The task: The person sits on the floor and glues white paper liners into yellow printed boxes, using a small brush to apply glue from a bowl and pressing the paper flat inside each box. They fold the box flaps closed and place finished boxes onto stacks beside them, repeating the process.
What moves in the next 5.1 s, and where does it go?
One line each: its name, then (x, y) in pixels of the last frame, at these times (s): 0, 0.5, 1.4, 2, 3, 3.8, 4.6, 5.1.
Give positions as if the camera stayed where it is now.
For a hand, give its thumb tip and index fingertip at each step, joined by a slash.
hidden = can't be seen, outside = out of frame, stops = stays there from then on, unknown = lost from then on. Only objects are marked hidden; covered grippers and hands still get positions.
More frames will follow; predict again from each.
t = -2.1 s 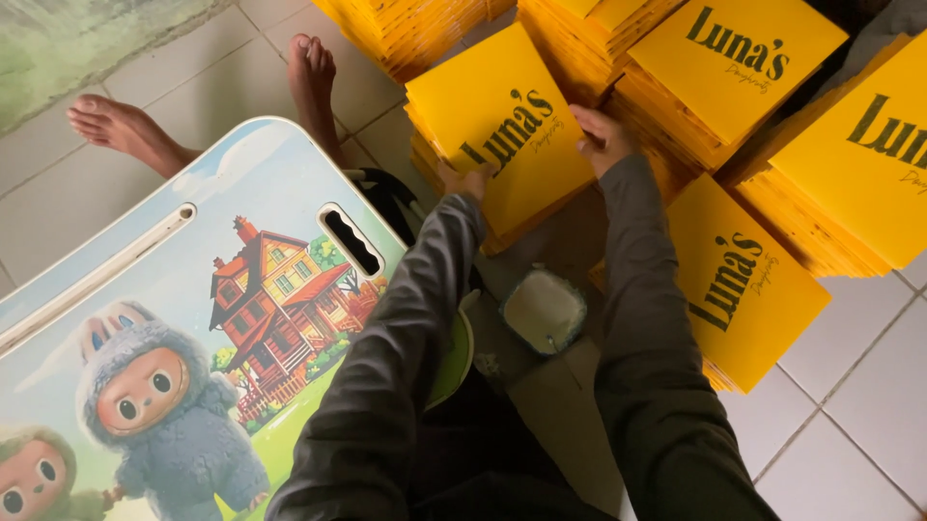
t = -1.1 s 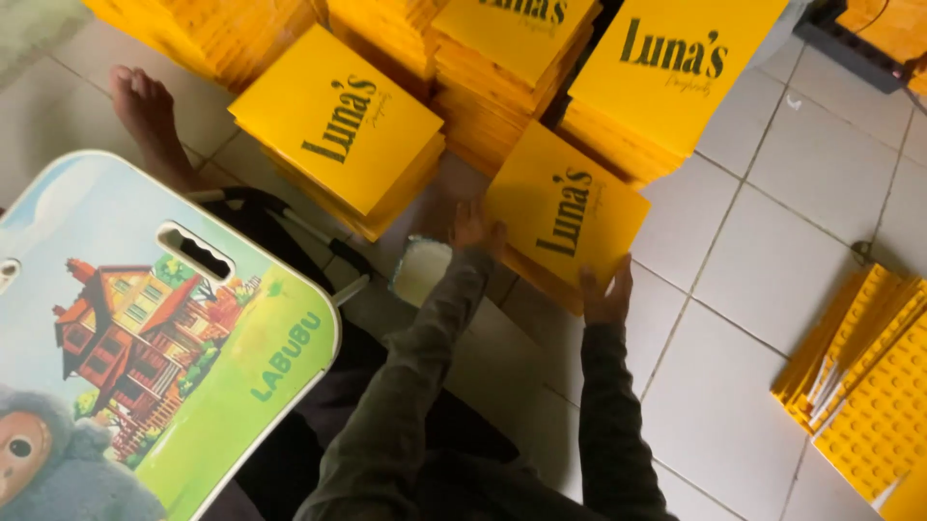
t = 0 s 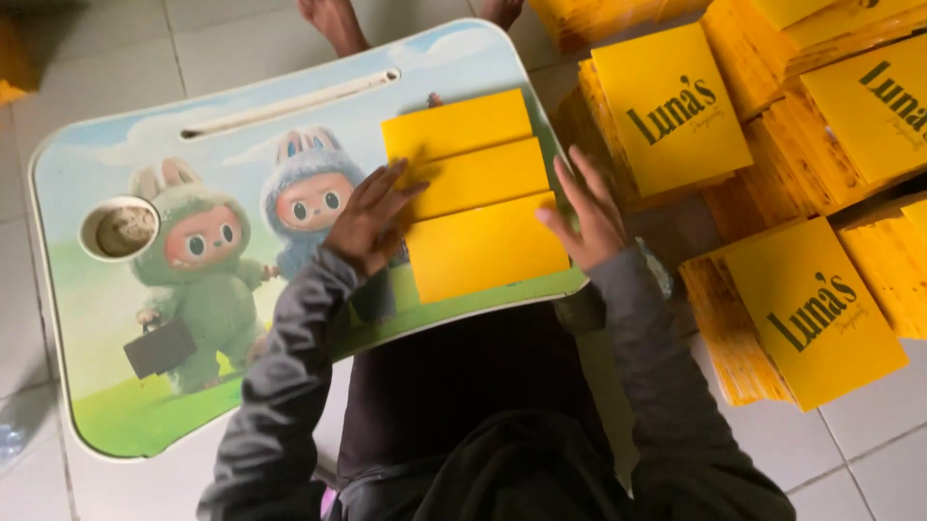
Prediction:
yellow Luna's box: (475, 195) (477, 202) (507, 220) (498, 227) (508, 231) (519, 225) (528, 224) (542, 213)
grey square paper liner: (620, 383) (620, 383) (620, 383) (620, 383) (566, 258) (524, 232) (521, 236) (519, 227)
left hand: (398, 227)/(426, 190) (399, 220)/(429, 177) (411, 134)/(424, 170) (435, 218)/(431, 187) (428, 223)/(434, 198) (490, 263)/(487, 217) (496, 265)/(501, 221) (517, 236)/(557, 219)
right hand: (542, 219)/(552, 165) (543, 248)/(549, 230) (549, 312)/(611, 233) (674, 342)/(707, 306) (665, 215)/(660, 185) (571, 224)/(565, 178) (593, 228)/(582, 180) (728, 295)/(736, 274)

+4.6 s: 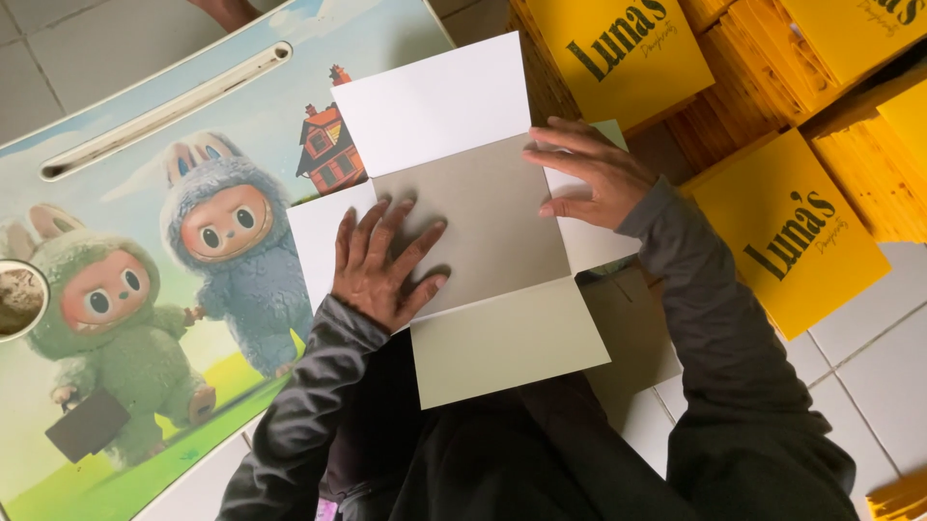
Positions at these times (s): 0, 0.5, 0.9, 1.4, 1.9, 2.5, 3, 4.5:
grey square paper liner: (471, 229) (480, 218) (487, 230) (481, 224) (478, 221) (479, 227) (479, 229) (492, 219)
small glue brush: hidden hidden hidden hidden hidden (676, 259) (627, 265) (647, 237)
left hand: (445, 275)/(442, 226) (464, 237)/(503, 214) (537, 249)/(556, 205) (526, 244)/(563, 198) (538, 242)/(564, 197) (540, 245)/(571, 204) (539, 245)/(575, 213) (546, 242)/(580, 208)
right hand: (545, 211)/(526, 159) (694, 258)/(700, 234) (622, 285)/(623, 280) (634, 269)/(635, 262) (657, 226)/(645, 209) (709, 267)/(708, 269) (650, 280)/(648, 274) (667, 224)/(657, 232)

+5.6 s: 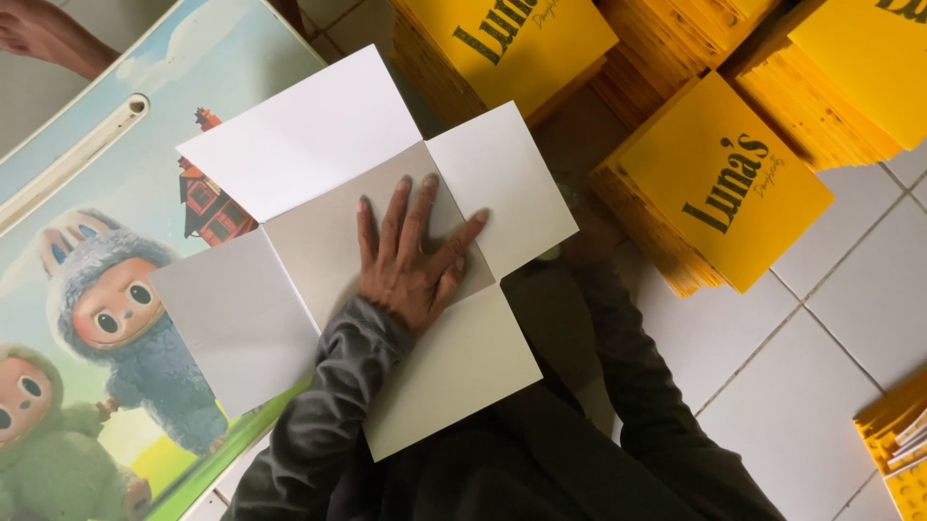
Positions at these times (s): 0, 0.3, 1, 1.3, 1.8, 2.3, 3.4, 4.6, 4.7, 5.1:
grey square paper liner: (381, 249) (380, 249) (378, 255) (381, 255) (383, 255) (381, 254) (390, 252) (322, 255) stops
small glue brush: hidden hidden (511, 118) (438, 137) (466, 128) (565, 85) (639, 191) (561, 204) (556, 212) (554, 211)
left hand: (456, 254)/(487, 212) (453, 253)/(485, 210) (456, 260)/(484, 216) (455, 260)/(484, 214) (455, 261)/(484, 215) (455, 260)/(480, 211) (442, 240)/(452, 196) (450, 265)/(408, 197) stops
right hand: (576, 213)/(572, 213) (579, 216)/(570, 217) (539, 90)/(542, 93) (452, 110)/(456, 107) (474, 100)/(476, 102) (606, 65)/(601, 62) (659, 141)/(646, 159) (571, 195)/(577, 194) (558, 206)/(563, 201) (565, 200)/(566, 203)

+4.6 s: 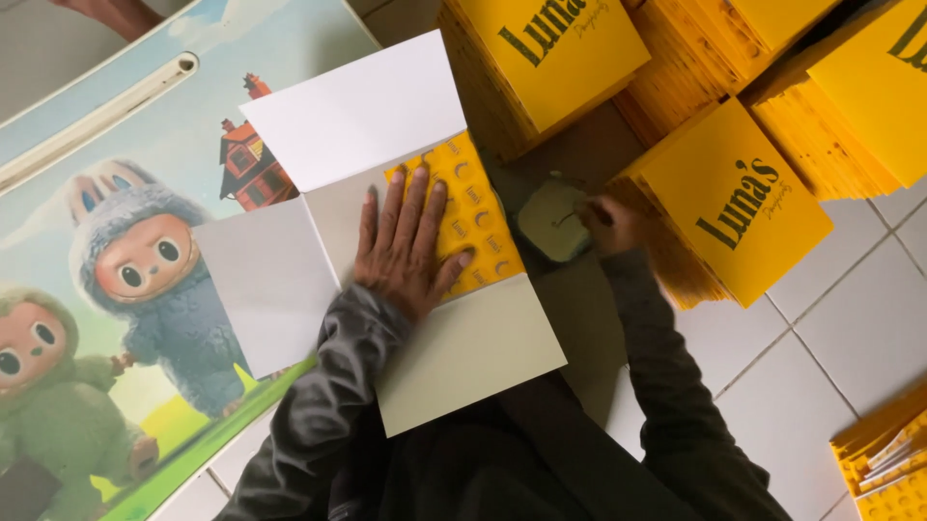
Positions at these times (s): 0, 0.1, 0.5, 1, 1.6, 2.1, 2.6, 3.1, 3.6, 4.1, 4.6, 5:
yellow Luna's box: (413, 236) (414, 236) (413, 236) (419, 239) (415, 237) (414, 236) (417, 234) (434, 238) (457, 223) (461, 209) (436, 219) (404, 238)
grey square paper liner: (350, 229) (351, 230) (348, 231) (365, 219) (367, 211) (368, 220) (383, 206) (396, 195) (407, 185) (412, 183) (391, 194) (373, 238)
small glue brush: (569, 216) (563, 223) (561, 222) (575, 215) (295, 192) (257, 212) (199, 227) (205, 248) (220, 305) (275, 358) (288, 350) (393, 183)
left hand: (471, 254)/(440, 183) (472, 256)/(441, 184) (471, 256)/(441, 189) (460, 276)/(437, 203) (450, 278)/(424, 218) (447, 280)/(422, 224) (447, 275)/(418, 218) (451, 257)/(439, 216) (470, 242)/(458, 202) (493, 213)/(473, 194) (437, 217)/(447, 204) (453, 272)/(441, 245)
right hand: (580, 208)/(586, 208) (565, 218)/(570, 213) (573, 212)/(573, 215) (605, 202)/(606, 200) (304, 163)/(304, 157) (252, 184)/(247, 175) (191, 210)/(188, 210) (213, 235)/(200, 240) (224, 298)/(217, 307) (261, 344)/(268, 346) (282, 341)/(272, 350) (423, 149)/(425, 153)

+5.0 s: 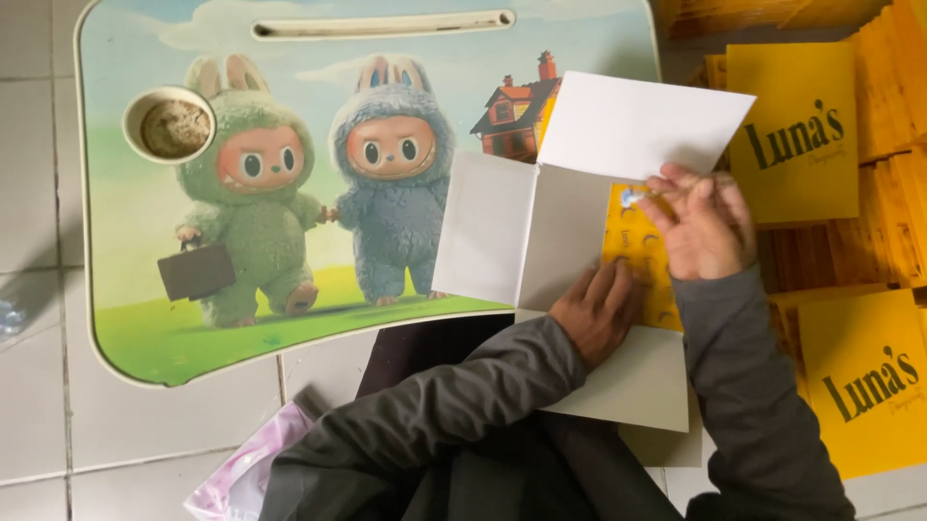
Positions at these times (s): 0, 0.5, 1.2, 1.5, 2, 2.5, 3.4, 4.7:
yellow Luna's box: (608, 246) (612, 254) (609, 240) (623, 239) (628, 231) (615, 236) (608, 245) (608, 243)
small glue brush: (639, 197) (642, 216) (753, 255) (714, 300) (710, 299) (711, 307) (745, 103) (708, 96)
left hand: (637, 297)/(640, 269) (442, 163)/(479, 160) (621, 245)/(631, 187) (632, 250)/(642, 190) (635, 247)/(639, 187) (633, 241)/(635, 184) (634, 241)/(644, 184) (633, 241)/(643, 184)
right hand: (695, 184)/(686, 187) (701, 193)/(689, 199) (823, 247)/(807, 237) (735, 306)/(737, 301) (721, 300)/(725, 303) (732, 310)/(734, 310) (776, 103)/(779, 104) (743, 74)/(739, 75)

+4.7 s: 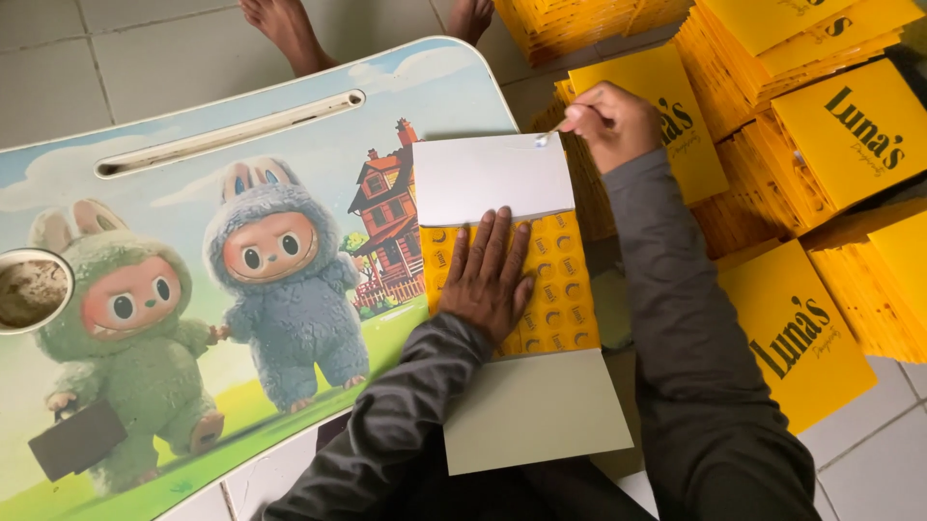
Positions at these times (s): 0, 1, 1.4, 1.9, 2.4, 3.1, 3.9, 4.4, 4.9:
small glue brush: (552, 133) (513, 135) (425, 142) (581, 143) (579, 172) (519, 136) (427, 218) (432, 173) (597, 302)
right hand: (572, 109)/(570, 111) (528, 105)/(526, 106) (434, 114)/(428, 120) (610, 121)/(608, 118) (600, 163)/(596, 162) (545, 116)/(544, 113) (442, 200)/(429, 208) (448, 161)/(433, 165) (622, 277)/(610, 288)

